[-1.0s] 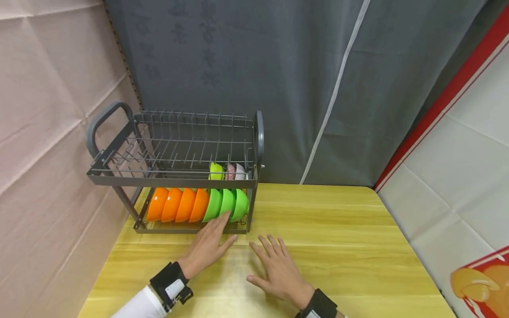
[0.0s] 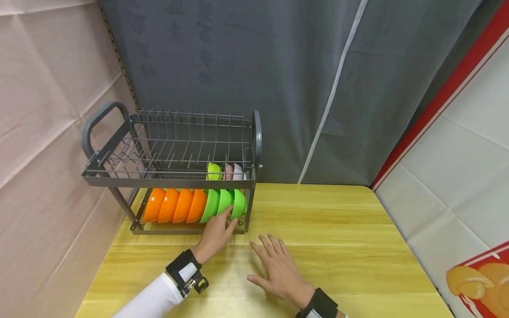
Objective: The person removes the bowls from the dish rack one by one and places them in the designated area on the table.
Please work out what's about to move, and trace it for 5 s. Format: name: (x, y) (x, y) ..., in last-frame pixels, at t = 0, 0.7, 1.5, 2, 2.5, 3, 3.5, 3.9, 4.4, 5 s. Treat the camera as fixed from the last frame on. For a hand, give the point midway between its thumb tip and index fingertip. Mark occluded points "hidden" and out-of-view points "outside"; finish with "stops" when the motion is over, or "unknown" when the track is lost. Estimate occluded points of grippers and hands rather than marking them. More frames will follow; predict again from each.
green plastic bowl: (239, 203) (238, 204) (233, 204) (233, 205) (234, 206) (233, 208) (236, 215) (235, 221) (229, 228) (224, 234)
left hand: (237, 214) (233, 215) (227, 211) (226, 212) (228, 217) (226, 223) (225, 230) (224, 238) (220, 245) (216, 252)
right hand: (251, 262) (249, 258) (249, 252) (248, 245) (249, 239) (250, 234) (251, 230) (253, 230) (250, 229) (243, 235)

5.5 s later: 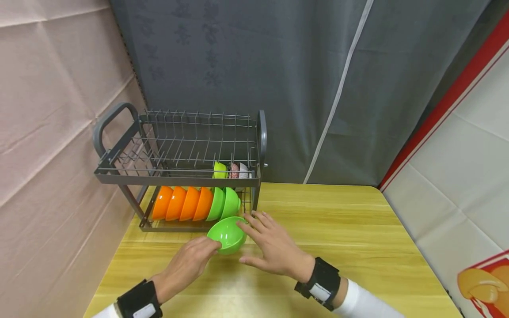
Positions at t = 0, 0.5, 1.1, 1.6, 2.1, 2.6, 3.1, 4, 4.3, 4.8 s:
green plastic bowl: (228, 235) (227, 235) (231, 237) (232, 237) (233, 238) (234, 238) (237, 239) (252, 238) (258, 238) (269, 238)
left hand: (220, 253) (218, 255) (218, 257) (219, 257) (224, 261) (228, 264) (229, 262) (233, 264) (235, 264) (241, 261)
right hand: (239, 242) (230, 257) (230, 265) (241, 258) (244, 262) (244, 262) (247, 263) (264, 263) (272, 262) (280, 264)

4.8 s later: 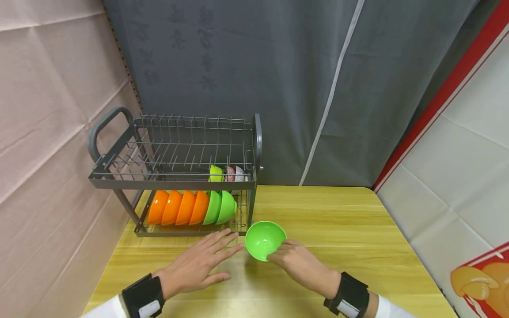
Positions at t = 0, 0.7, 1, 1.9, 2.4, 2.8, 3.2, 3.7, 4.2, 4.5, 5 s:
green plastic bowl: (266, 240) (275, 239) (279, 236) (301, 221) (311, 218) (319, 215) (324, 215) stops
left hand: (238, 264) (243, 262) (247, 263) (249, 265) (248, 266) (246, 266) stops
right hand: (277, 266) (286, 264) (288, 261) (306, 241) (317, 237) (323, 234) (326, 232) (325, 231) (324, 234) (324, 237) (321, 231)

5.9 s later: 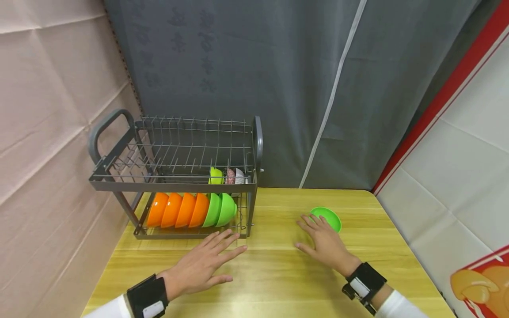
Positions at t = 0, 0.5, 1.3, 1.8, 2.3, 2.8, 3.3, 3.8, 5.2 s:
left hand: (241, 265) (237, 263) (226, 257) (222, 254) (219, 250) (221, 237) (223, 222) (223, 215) (227, 214)
right hand: (299, 235) (288, 240) (273, 249) (261, 254) (250, 264) stops

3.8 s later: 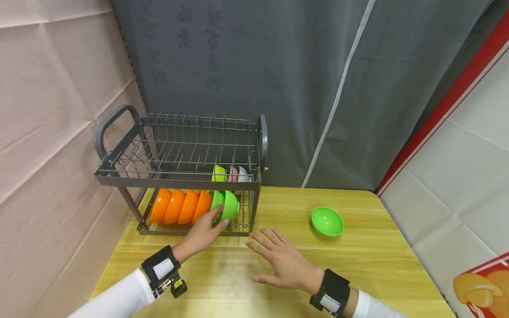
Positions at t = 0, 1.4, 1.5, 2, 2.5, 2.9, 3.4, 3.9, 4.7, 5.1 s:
green plastic bowl: (230, 207) (237, 207) (239, 207) (239, 209) (239, 210) (238, 211) (233, 213) (228, 219) (226, 225) (227, 226)
left hand: (226, 213) (230, 212) (231, 212) (231, 212) (230, 215) (228, 219) (222, 224) (220, 232) (220, 244) (220, 246)
right hand: (250, 263) (250, 262) (251, 261) (255, 261) (257, 257) (258, 254) unknown

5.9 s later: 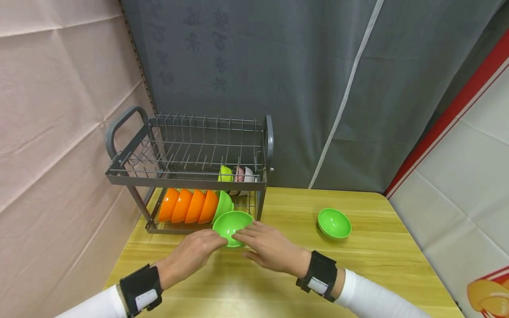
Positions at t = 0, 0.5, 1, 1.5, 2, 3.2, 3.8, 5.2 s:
green plastic bowl: (234, 228) (237, 231) (236, 232) (238, 233) (240, 234) (249, 238) (257, 239) (277, 241)
left hand: (224, 248) (226, 252) (227, 255) (230, 257) (233, 252) (237, 255) (242, 258) (257, 257)
right hand: (238, 249) (248, 255) (248, 257) (248, 258) (247, 260) (260, 264) (269, 266) (290, 266)

